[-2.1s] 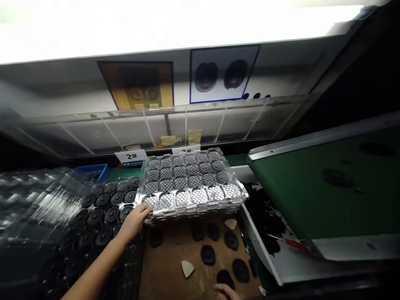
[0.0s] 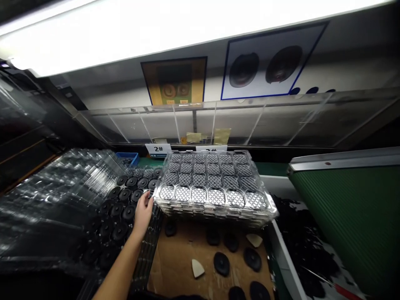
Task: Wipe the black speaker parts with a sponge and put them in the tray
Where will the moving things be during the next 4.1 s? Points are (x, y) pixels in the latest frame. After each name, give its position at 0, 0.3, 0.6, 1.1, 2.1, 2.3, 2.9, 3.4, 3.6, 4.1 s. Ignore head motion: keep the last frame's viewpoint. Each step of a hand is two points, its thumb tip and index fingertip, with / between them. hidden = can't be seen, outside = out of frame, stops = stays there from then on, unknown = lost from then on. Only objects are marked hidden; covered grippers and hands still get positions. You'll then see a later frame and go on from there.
black oval speaker part: (356, 243) (327, 249) (302, 255) (200, 267) (193, 289) (180, 279) (156, 247) (166, 257) (177, 261) (192, 269)
cream triangular sponge: (198, 268) (198, 268) (198, 268) (198, 268) (198, 268) (198, 268) (196, 262) (207, 280) outside (195, 278)
left hand: (153, 196)/(152, 191) (163, 185)/(161, 182) (162, 186)/(161, 182) (188, 237)/(211, 237) (173, 277)/(190, 258) (168, 281)/(175, 260) (144, 250)/(153, 238) (154, 259)/(162, 245) (166, 264)/(173, 247) (196, 276)/(196, 251)

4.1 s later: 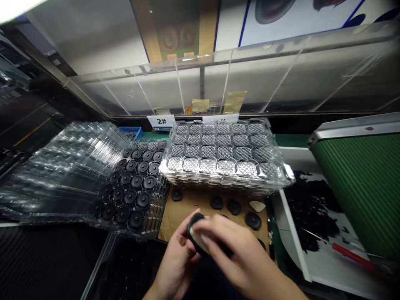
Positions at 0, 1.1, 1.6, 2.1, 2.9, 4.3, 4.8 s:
black oval speaker part: (196, 231) hidden (199, 243) (209, 237) hidden (205, 244) (206, 239)
cream triangular sponge: (199, 238) (194, 271) (231, 293) (227, 225) hidden (204, 220) (231, 228)
right hand: (202, 239)/(188, 234) (207, 270)/(193, 265) (226, 292)/(222, 289) (231, 237)/(221, 218) (212, 236)/(196, 233) (218, 230)/(202, 223) (230, 234)/(222, 210)

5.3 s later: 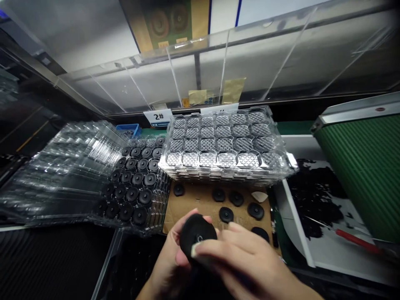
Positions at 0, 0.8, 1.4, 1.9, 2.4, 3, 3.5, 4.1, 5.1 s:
black oval speaker part: (198, 237) (199, 246) (193, 236) (189, 230) (194, 223) (184, 226) (184, 214) (209, 241) (169, 299)
cream triangular sponge: (196, 250) (236, 232) (197, 242) (239, 245) (184, 237) (213, 215) hidden hidden (200, 223)
left hand: (190, 254)/(199, 213) (180, 258)/(204, 217) unknown
right hand: (216, 255)/(197, 249) (236, 224)/(227, 218) (212, 248)/(196, 250) (233, 234)/(223, 229) (204, 246)/(186, 235) (208, 209)/(206, 208) unknown

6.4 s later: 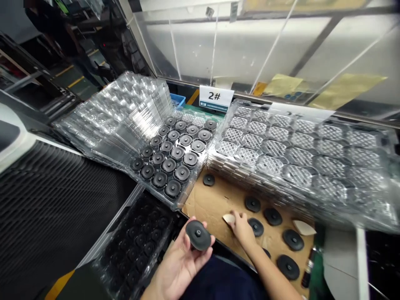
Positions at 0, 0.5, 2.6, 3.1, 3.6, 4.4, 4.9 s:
black oval speaker part: (198, 235) (232, 227) hidden hidden (277, 293) (284, 256) (287, 255)
cream triangular sponge: (229, 219) (249, 210) hidden hidden hidden (307, 291) (266, 222)
left hand: (186, 235)/(193, 220) (230, 234)/(224, 212) unknown
right hand: (226, 215)/(227, 210) (249, 211)/(241, 204) unknown

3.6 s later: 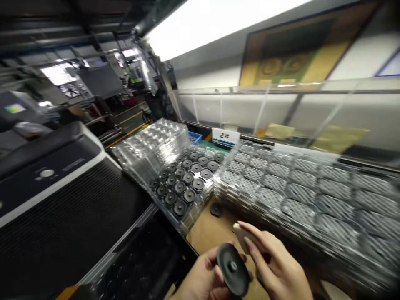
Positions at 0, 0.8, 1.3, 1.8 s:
black oval speaker part: (233, 268) (247, 252) (245, 247) (235, 252)
cream triangular sponge: hidden (253, 270) (257, 247) hidden
left hand: (224, 271)/(235, 252) (250, 257)/(242, 235) (236, 247)/(239, 228) (229, 257)/(228, 225)

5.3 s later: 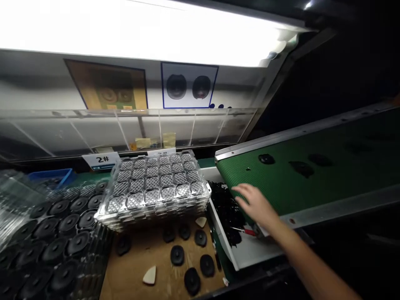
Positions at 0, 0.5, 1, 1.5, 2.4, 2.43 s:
black oval speaker part: (266, 159) (262, 155) (223, 164) (166, 248) (160, 286) (160, 287)
right hand: (236, 196)/(233, 189) (257, 156)/(262, 150) (229, 164)/(224, 164) (183, 242)/(165, 256) (168, 271)/(169, 297) (168, 271)/(171, 298)

